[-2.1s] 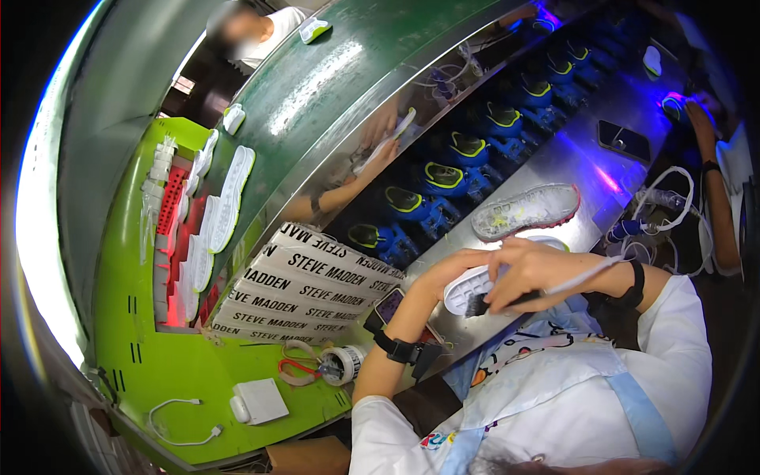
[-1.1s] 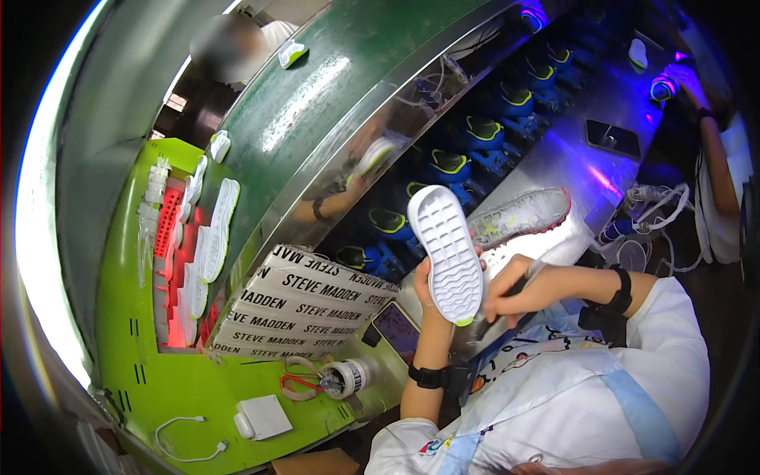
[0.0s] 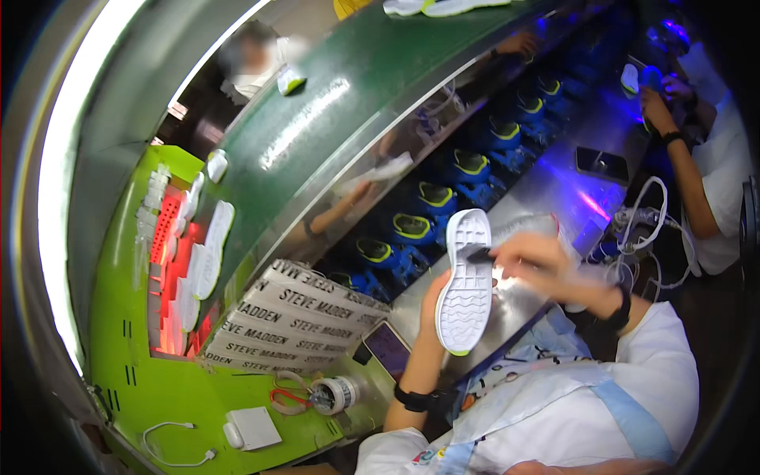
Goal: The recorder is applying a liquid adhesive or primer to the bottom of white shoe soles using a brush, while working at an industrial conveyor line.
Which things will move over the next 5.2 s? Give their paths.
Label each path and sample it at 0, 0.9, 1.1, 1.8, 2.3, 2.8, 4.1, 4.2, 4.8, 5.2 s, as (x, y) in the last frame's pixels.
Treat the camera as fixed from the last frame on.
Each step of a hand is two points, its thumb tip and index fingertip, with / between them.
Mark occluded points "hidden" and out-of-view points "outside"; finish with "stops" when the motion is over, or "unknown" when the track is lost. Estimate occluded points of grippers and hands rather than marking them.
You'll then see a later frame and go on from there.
black glue brush with feed tube: (499, 256) (539, 253) (542, 255) (562, 229) (563, 225) (548, 233) (531, 288) (512, 283) (503, 302) (515, 309)
white sole with lime tip: (465, 283) (226, 233) (235, 219) (199, 279) stops
white sole with lime tip: hidden outside outside outside (474, 17) (413, 235) (486, 300) (471, 281) (445, 272) (495, 259)
left hand: (446, 273)/(475, 263) (239, 265)/(192, 261) (233, 266)/(186, 257) (499, 4)/outside (457, 24)/(429, 14) (388, 254)/(412, 237) (478, 284)/(489, 277) (458, 277)/(478, 255) (428, 269)/(456, 242) (479, 250)/(507, 249)
right hand: (510, 270)/(505, 266) (551, 230)/(540, 252) (554, 232)/(541, 253) (567, 226)/(557, 219) (558, 228)/(552, 218) (551, 237)/(540, 225) (531, 302)/(517, 296) (521, 300)/(508, 291) (494, 327)/(482, 321) (513, 318)/(505, 320)

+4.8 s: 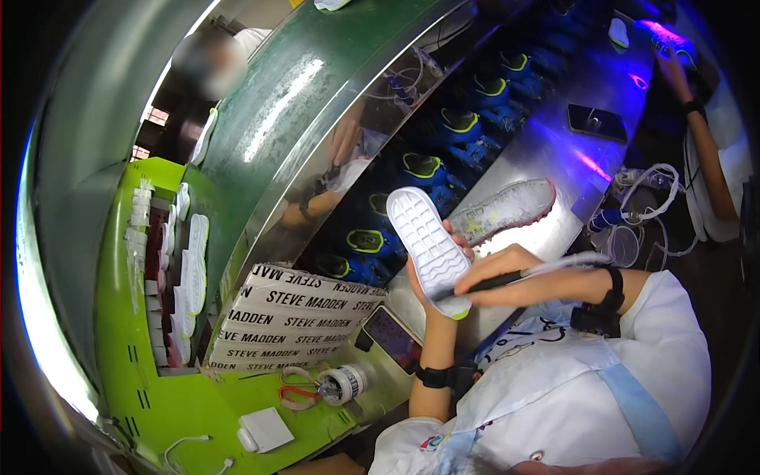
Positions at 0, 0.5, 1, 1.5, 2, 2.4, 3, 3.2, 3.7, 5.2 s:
black glue brush with feed tube: (487, 284) (499, 293) (518, 266) (558, 192) (559, 192) (495, 272) (479, 306) (490, 310) (499, 267) (546, 243)
white sole with lime tip: (429, 252) (480, 235) (464, 226) (262, 142) stops
white sole with lime tip: outside outside outside outside outside (452, 254) (434, 248) (481, 259) (459, 252) (454, 197)
left hand: (408, 252)/(436, 221) (459, 228)/(490, 225) (438, 215)/(475, 201) outside outside/(364, 0) (428, 262)/(456, 241) (408, 258)/(444, 239) (460, 249)/(481, 248) (438, 257)/(463, 227) (434, 185)/(475, 161)
right hand: (480, 311)/(466, 306) (497, 303)/(489, 306) (525, 268)/(515, 270) (574, 191)/(564, 179) (562, 203)/(558, 186) (521, 261)/(511, 250) (481, 316)/(462, 313) (496, 318)/(480, 319) (496, 270)/(483, 261) (555, 224)/(543, 239)

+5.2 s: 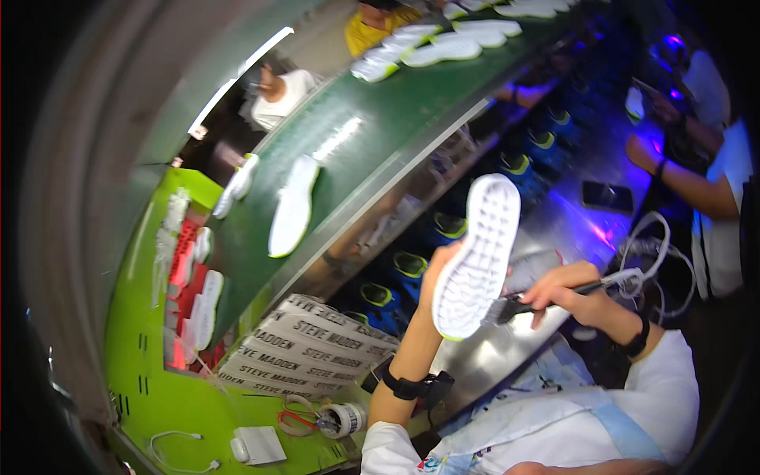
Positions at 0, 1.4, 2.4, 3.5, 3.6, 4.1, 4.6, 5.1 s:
black glue brush with feed tube: (546, 299) (510, 312) (510, 331) (490, 340) (494, 343) (542, 303) (551, 258) (552, 270)
white sole with lime tip: (477, 256) (289, 219) stops
white sole with lime tip: (442, 52) (467, 328) (465, 340) (471, 309) (482, 306) (469, 265) (328, 178) (328, 178)
white sole with lime tip: (473, 39) (473, 39) (473, 39) (473, 39) (473, 39) (473, 39) (473, 39) (431, 90)
left hand: (461, 247)/(495, 230) (443, 334)/(471, 321) (450, 311)/(482, 328) (452, 303)/(478, 300) (463, 302)/(486, 303) (461, 260)/(482, 244) (484, 62)/(469, 38) (398, 115)/(396, 108)
right hand: (555, 284)/(545, 297) (501, 323)/(496, 314) (509, 348)/(496, 344) (487, 354)/(480, 358) (493, 355)/(487, 359) (550, 291)/(540, 299) (558, 265)/(554, 254) (548, 279)/(547, 267)

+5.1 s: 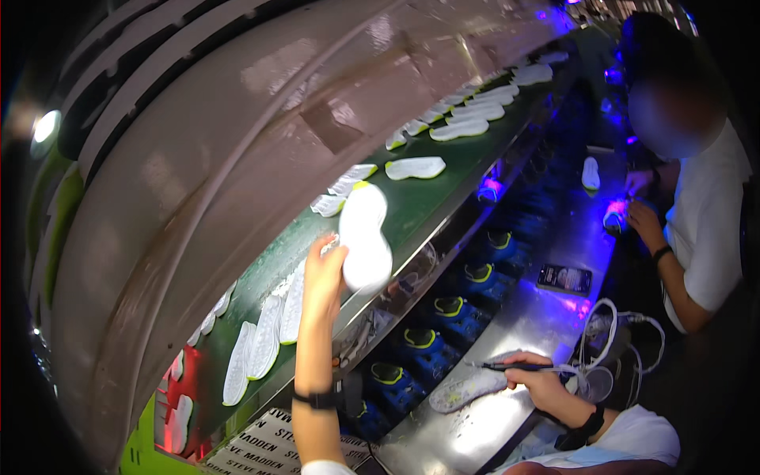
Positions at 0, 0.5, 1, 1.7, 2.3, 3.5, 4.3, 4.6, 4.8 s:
black glue brush with feed tube: (511, 367) (455, 446) (450, 453) (450, 404) (461, 439) (501, 370) (505, 361) (499, 371) (467, 404)
white sole with lime tip: (365, 237) (429, 419) (420, 423) (420, 416) (412, 410) (275, 335) stops
white sole with lime tip: (414, 167) (414, 167) (414, 167) (414, 167) (414, 167) (414, 167) (295, 357) (381, 424) (445, 421)
left hand: (347, 252)/(347, 242) (413, 427)/(438, 411) (405, 420)/(432, 411) (410, 422)/(428, 395) (404, 409)/(438, 388) (398, 213)/(399, 205) (288, 362)/(283, 367) (359, 434)/(372, 405) (426, 431)/(447, 414)
right hand: (508, 376)/(506, 365) (450, 441)/(441, 431) (451, 469)/(436, 468) (451, 436)/(442, 428) (452, 455)/(453, 458) (515, 363)/(503, 366) (507, 366)/(503, 354) (498, 380)/(492, 368) (463, 422)/(456, 414)

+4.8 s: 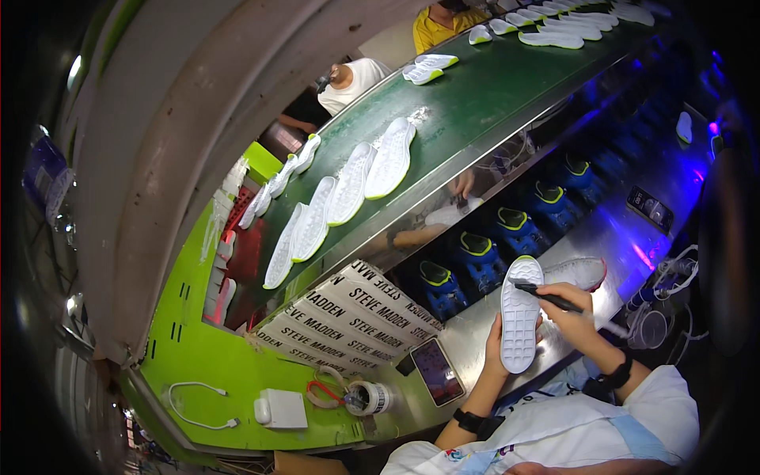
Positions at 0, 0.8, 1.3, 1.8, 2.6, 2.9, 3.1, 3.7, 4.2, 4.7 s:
black glue brush with feed tube: (551, 298) (531, 355) (538, 300) (543, 343) (593, 294) (609, 265) (608, 264) (621, 255) (568, 285) (533, 339)
white sole with lime tip: (520, 313) (530, 321) (509, 303) (496, 288) (548, 286) (404, 146) stops
white sole with lime tip: (551, 39) (551, 39) (551, 39) (551, 39) (551, 39) (551, 39) (551, 39) (540, 48) (524, 298) (494, 285)
left hand: (495, 321)/(521, 309) (520, 305)/(534, 312) (489, 305)/(512, 283) (477, 295)/(509, 270) (535, 277)/(559, 276) (496, 155)/(517, 135) (542, 64)/(532, 54) (529, 52)/(518, 46) (493, 309)/(521, 297) (471, 303)/(497, 286)
right hand: (542, 316)/(538, 306) (534, 360)/(518, 358) (529, 323)/(522, 313) (529, 346)/(523, 350) (599, 296)/(591, 306) (622, 268)/(615, 265) (612, 274)/(613, 255) (623, 260)/(622, 249) (554, 309)/(549, 302) (532, 355)/(517, 350)

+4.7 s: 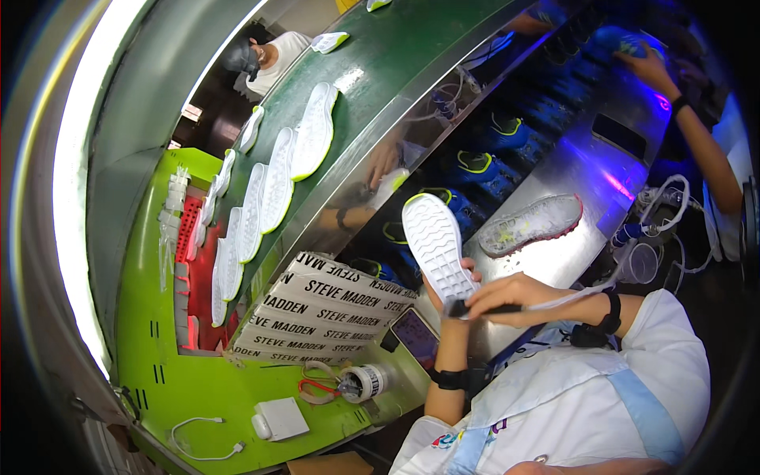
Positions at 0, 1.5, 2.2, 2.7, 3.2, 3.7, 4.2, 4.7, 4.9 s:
black glue brush with feed tube: (489, 309) (512, 296) (559, 246) (581, 194) (594, 192) (596, 223) (505, 306) (530, 300) (563, 272)
white sole with lime tip: (441, 253) (480, 245) (499, 227) (326, 113) stops
white sole with lime tip: outside outside outside outside outside (465, 208) (461, 256) (520, 259) (514, 272)
left hand: (421, 275)/(445, 252) (450, 251)/(485, 234) (482, 217)/(515, 210) outside outside (445, 224)/(465, 201) (449, 274)/(476, 258) (501, 241)/(516, 247) (489, 239)/(514, 257)
right hand: (492, 326)/(474, 323) (500, 305)/(501, 309) (565, 246)/(559, 256) (580, 203)/(578, 186) (588, 196)/(587, 186) (583, 236)/(577, 225) (506, 310)/(495, 302) (536, 307)/(520, 309) (558, 280)/(546, 279)

